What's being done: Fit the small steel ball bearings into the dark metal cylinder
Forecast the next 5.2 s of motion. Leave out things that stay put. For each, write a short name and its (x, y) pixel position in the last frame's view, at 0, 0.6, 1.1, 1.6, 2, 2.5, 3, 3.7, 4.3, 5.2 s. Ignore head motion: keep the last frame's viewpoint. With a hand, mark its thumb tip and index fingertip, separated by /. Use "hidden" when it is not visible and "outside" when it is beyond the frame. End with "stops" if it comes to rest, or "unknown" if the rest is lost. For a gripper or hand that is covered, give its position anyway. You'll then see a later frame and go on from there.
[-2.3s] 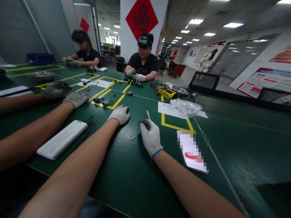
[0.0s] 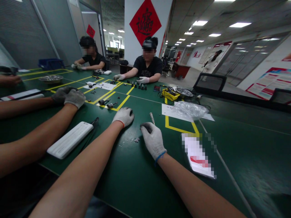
left hand: (133, 114)/(132, 113) (132, 113)/(131, 112) (120, 98)/(118, 98) (105, 90)/(98, 87) (109, 93)/(102, 92) unknown
right hand: (142, 126)/(139, 127) (139, 128)/(137, 129) (138, 129)/(137, 131) (139, 131)/(137, 136) (140, 134)/(137, 137) (137, 133)/(134, 136) (138, 130)/(136, 132) (152, 124)/(149, 123) (138, 133)/(139, 133) (146, 121)/(146, 124)

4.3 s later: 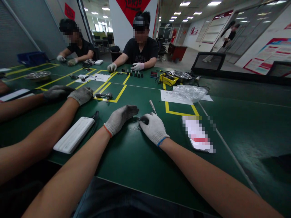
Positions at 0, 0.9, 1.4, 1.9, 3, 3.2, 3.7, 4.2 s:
left hand: (129, 105)/(137, 108) (142, 118)/(142, 112) (143, 117)/(143, 109) (133, 110)/(134, 105) (128, 118)/(127, 115) (127, 116)/(124, 114) (129, 118)/(128, 113) (130, 110)/(124, 104)
right hand: (140, 121)/(141, 121) (146, 109)/(146, 112) (144, 112)/(145, 111) stops

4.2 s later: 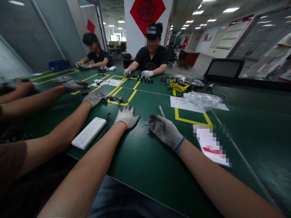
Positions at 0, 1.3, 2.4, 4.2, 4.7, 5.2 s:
dark metal cylinder with shaft: (119, 99) (120, 97) (164, 116) hidden (164, 122) hidden
left hand: (139, 115)/(133, 108) (123, 98)/(120, 97) (144, 124)/(141, 123) (154, 120)/(156, 119) stops
right hand: (152, 116)/(152, 116) (150, 116)/(150, 117) (157, 119)/(158, 115) unknown

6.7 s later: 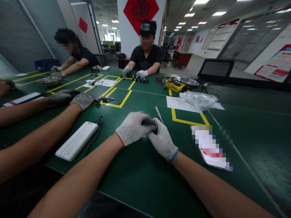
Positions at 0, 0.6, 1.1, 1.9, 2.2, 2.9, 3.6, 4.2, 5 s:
dark metal cylinder with shaft: (154, 127) (154, 128) (154, 126) (155, 124) (157, 121) (157, 122) (157, 122) (155, 124) (154, 123)
left hand: (153, 127)/(153, 126) (154, 127)/(154, 128) (146, 115)/(148, 115) (141, 124)/(141, 125) (143, 115)/(144, 114) (151, 118)/(151, 115) (154, 120)/(155, 118) (155, 125)/(155, 125) (154, 125)/(154, 125)
right hand: (147, 130)/(148, 129) (146, 130)/(148, 130) (148, 127)/(149, 127) (147, 124)/(148, 123) (148, 121)/(150, 120) (151, 123)/(151, 120) (149, 123)/(152, 119) (147, 127)/(148, 119) (148, 128)/(147, 121)

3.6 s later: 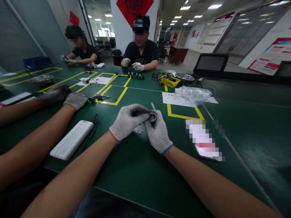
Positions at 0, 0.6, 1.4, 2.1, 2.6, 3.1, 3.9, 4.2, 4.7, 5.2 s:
dark metal cylinder with shaft: (152, 117) (150, 120) (149, 119) (151, 120) (148, 121) (152, 119) (154, 119) (154, 120) (154, 121) (152, 124)
left hand: (149, 116)/(149, 113) (150, 121)/(150, 120) (149, 120)/(150, 121) (137, 119)/(140, 118) (136, 121)/(139, 120) (138, 122)/(138, 122) (140, 122)/(139, 122) (144, 115)/(145, 114) (150, 122)/(152, 121) (148, 124)/(150, 124)
right hand: (145, 119)/(147, 115) (143, 123)/(143, 116) (144, 124)/(143, 117) (143, 121)/(145, 119) (142, 122)/(143, 120) (145, 120)/(147, 118) (147, 119)/(148, 116) (146, 120)/(148, 116) (147, 123)/(146, 118) (145, 125)/(143, 120)

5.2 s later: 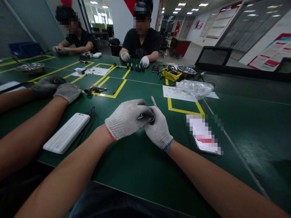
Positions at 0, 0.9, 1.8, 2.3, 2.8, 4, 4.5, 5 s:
dark metal cylinder with shaft: (152, 118) (151, 118) (154, 113) (150, 111) (131, 107) (135, 99) (148, 75) (148, 75)
left hand: (148, 118)/(150, 118) (148, 117)/(149, 117) (149, 119)/(152, 111) (151, 118)/(152, 109) (129, 111)/(131, 106) (133, 112)/(133, 104) (136, 110)/(135, 104) (135, 110)/(135, 104)
right hand: (144, 119)/(143, 114) (144, 119)/(143, 116) (147, 115)/(147, 108) (144, 117)/(154, 96) (148, 112)/(155, 100) (146, 111)/(149, 104) (145, 112)/(147, 105) (145, 113)/(145, 107)

